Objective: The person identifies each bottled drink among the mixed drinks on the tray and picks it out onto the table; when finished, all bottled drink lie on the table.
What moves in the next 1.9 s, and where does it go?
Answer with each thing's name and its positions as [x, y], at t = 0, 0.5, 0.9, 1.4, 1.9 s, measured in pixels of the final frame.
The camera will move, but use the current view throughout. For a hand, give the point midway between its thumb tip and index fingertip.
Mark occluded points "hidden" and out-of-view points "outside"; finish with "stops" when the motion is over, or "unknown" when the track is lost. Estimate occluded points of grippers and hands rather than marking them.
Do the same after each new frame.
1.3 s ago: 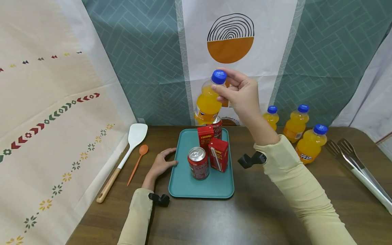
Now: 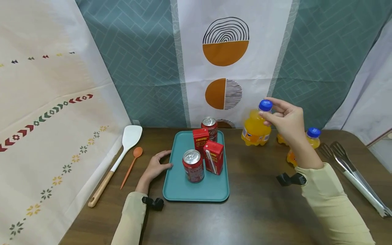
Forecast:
orange soda bottle with blue cap: [257, 126] [266, 136] [270, 143] [271, 148] [271, 149]
right hand: [261, 105] [271, 116] [274, 125] [275, 131] [275, 131]

